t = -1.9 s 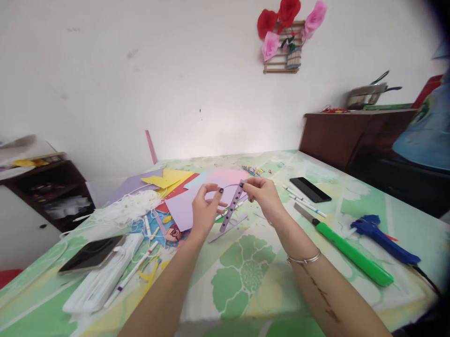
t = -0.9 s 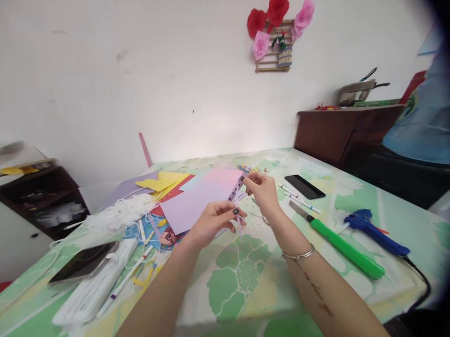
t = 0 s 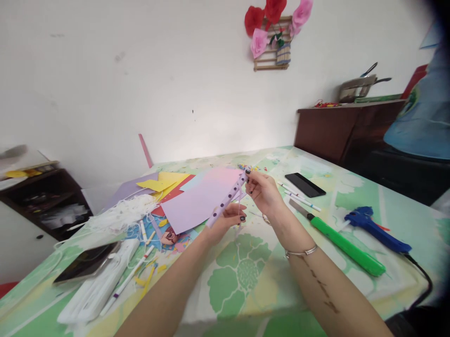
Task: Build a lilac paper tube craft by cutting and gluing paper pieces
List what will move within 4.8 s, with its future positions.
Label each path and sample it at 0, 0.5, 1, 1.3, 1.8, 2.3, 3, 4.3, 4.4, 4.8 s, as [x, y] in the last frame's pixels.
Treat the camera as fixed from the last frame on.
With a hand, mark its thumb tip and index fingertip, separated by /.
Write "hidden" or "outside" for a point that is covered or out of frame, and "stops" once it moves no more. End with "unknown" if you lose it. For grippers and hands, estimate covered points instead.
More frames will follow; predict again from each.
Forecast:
lilac paper tube with dark dots and a thin strip attached: [227, 199] [239, 203] [239, 192] [238, 190] [234, 192] [231, 194] [235, 192] [232, 197] stops
left hand: [246, 218]/[245, 209] [230, 206]/[227, 199] [232, 206]/[235, 203] [239, 212]/[242, 207] [231, 204]/[225, 197] [233, 205]/[231, 208] [229, 200]/[230, 196] [219, 197]/[216, 193] [221, 198]/[218, 196] [225, 199]/[222, 199]
right hand: [247, 173]/[251, 180] [250, 176]/[256, 181] [247, 177]/[251, 182] [245, 177]/[248, 182] [242, 178]/[246, 184] [239, 180]/[244, 185] [243, 176]/[248, 183] [249, 175]/[254, 181] stops

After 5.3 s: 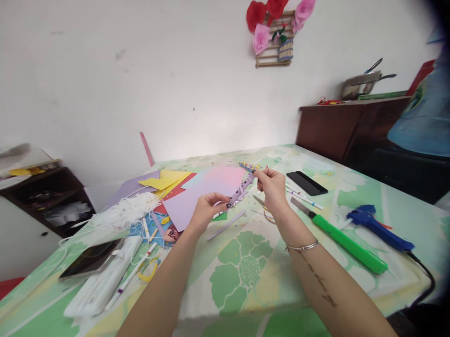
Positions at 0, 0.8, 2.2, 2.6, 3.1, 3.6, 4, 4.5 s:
lilac paper tube with dark dots and a thin strip attached: [240, 191] [240, 192] [242, 192] [241, 193] [235, 203] [235, 208] [234, 212] [233, 217]
left hand: [231, 205]/[228, 202] [233, 210]/[230, 203] [237, 212]/[232, 200] [237, 214]/[230, 184] [239, 226]/[226, 181] [242, 219]/[226, 181] [239, 208]/[225, 182] [230, 202]/[229, 193]
right hand: [255, 172]/[260, 178] [252, 171]/[257, 177] [253, 171]/[257, 176] [250, 173]/[254, 178] [235, 184]/[238, 186] [233, 188]/[235, 191] [229, 190]/[232, 194] [226, 195]/[230, 199]

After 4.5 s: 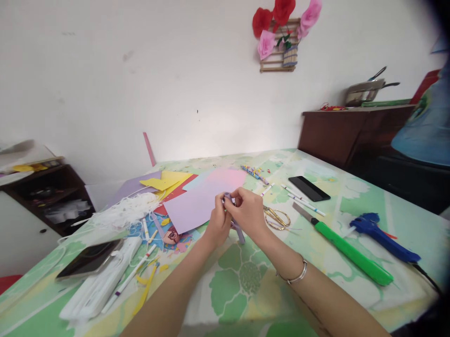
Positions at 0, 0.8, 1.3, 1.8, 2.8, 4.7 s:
lilac paper tube with dark dots and a thin strip attached: [235, 221] [246, 231] [249, 238] [251, 241] stops
blue hot glue gun: [380, 234] [380, 234] [376, 226] [416, 231] [304, 235] [400, 224]
left hand: [232, 205]/[231, 197] [243, 209]/[241, 206] [247, 212]/[246, 211] [253, 217]/[250, 216] [256, 224]/[255, 221] [253, 220]/[254, 217]
right hand: [228, 198]/[232, 203] [378, 227]/[387, 227] [371, 229]/[379, 237] [346, 244]/[334, 252] [289, 251]/[298, 273] [362, 232]/[372, 234]

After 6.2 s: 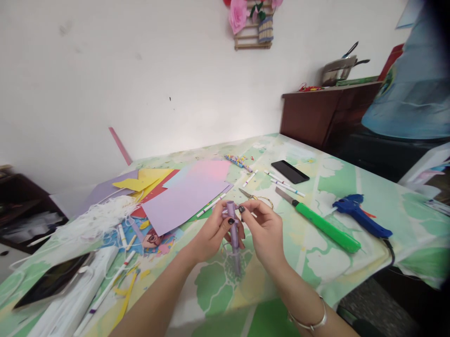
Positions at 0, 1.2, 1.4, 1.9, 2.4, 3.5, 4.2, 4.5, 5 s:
lilac paper tube with dark dots and a thin strip attached: [234, 236] [234, 238] [235, 238] [235, 239] [235, 239] [234, 239] [230, 231] [231, 226] [234, 225]
left hand: [236, 217]/[237, 214] [236, 217]/[236, 213] [237, 218]/[237, 213] [237, 217]/[236, 213] [236, 217]/[235, 212] [237, 218]/[236, 211] [232, 210]/[226, 203] [233, 214]/[230, 201] [236, 216]/[234, 202]
right hand: [241, 208]/[243, 211] [241, 211]/[241, 214] [242, 211]/[240, 214] [241, 211]/[240, 214] [241, 212]/[240, 214] [241, 212]/[239, 214] [231, 229]/[229, 214] [232, 226]/[231, 210] [234, 223]/[234, 210]

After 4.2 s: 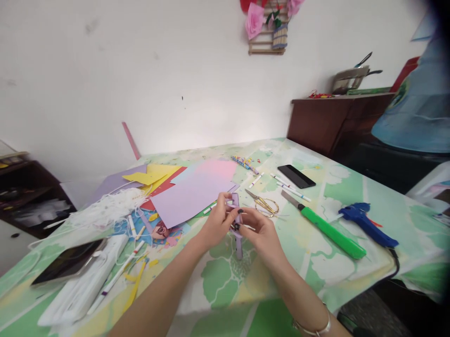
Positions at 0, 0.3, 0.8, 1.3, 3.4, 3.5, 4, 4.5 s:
lilac paper tube with dark dots and a thin strip attached: [238, 227] [240, 223] [242, 222] [243, 222] [253, 216] [255, 220] [259, 238] [258, 243]
blue hot glue gun: [364, 222] [364, 222] [364, 222] [364, 222] [364, 222] [364, 222] [357, 216] [382, 210]
left hand: [241, 208]/[235, 201] [243, 212]/[239, 199] [245, 214]/[242, 200] [249, 215]/[243, 205] [244, 219]/[247, 218] [246, 222]/[250, 222] [253, 238]/[255, 238] [246, 239]/[255, 241]
right hand: [239, 226]/[238, 212] [241, 223]/[240, 208] [243, 220]/[243, 208] [243, 221]/[245, 212] [371, 228]/[393, 223] [364, 229]/[393, 228] [351, 223]/[367, 222] [383, 229]/[367, 226]

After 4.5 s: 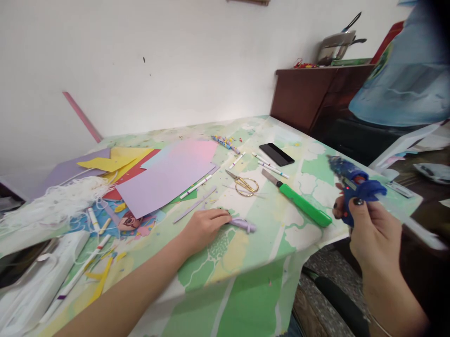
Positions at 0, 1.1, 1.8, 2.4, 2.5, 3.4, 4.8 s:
blue hot glue gun: [354, 182] [260, 227] [260, 227] [265, 227] [269, 227] [374, 201] [336, 196]
right hand: [350, 199]/[337, 197] [266, 239]/[274, 253] [266, 240]/[269, 249] [268, 242]/[272, 249] [271, 240]/[276, 250] [355, 216]/[360, 209] [251, 225]/[237, 224]

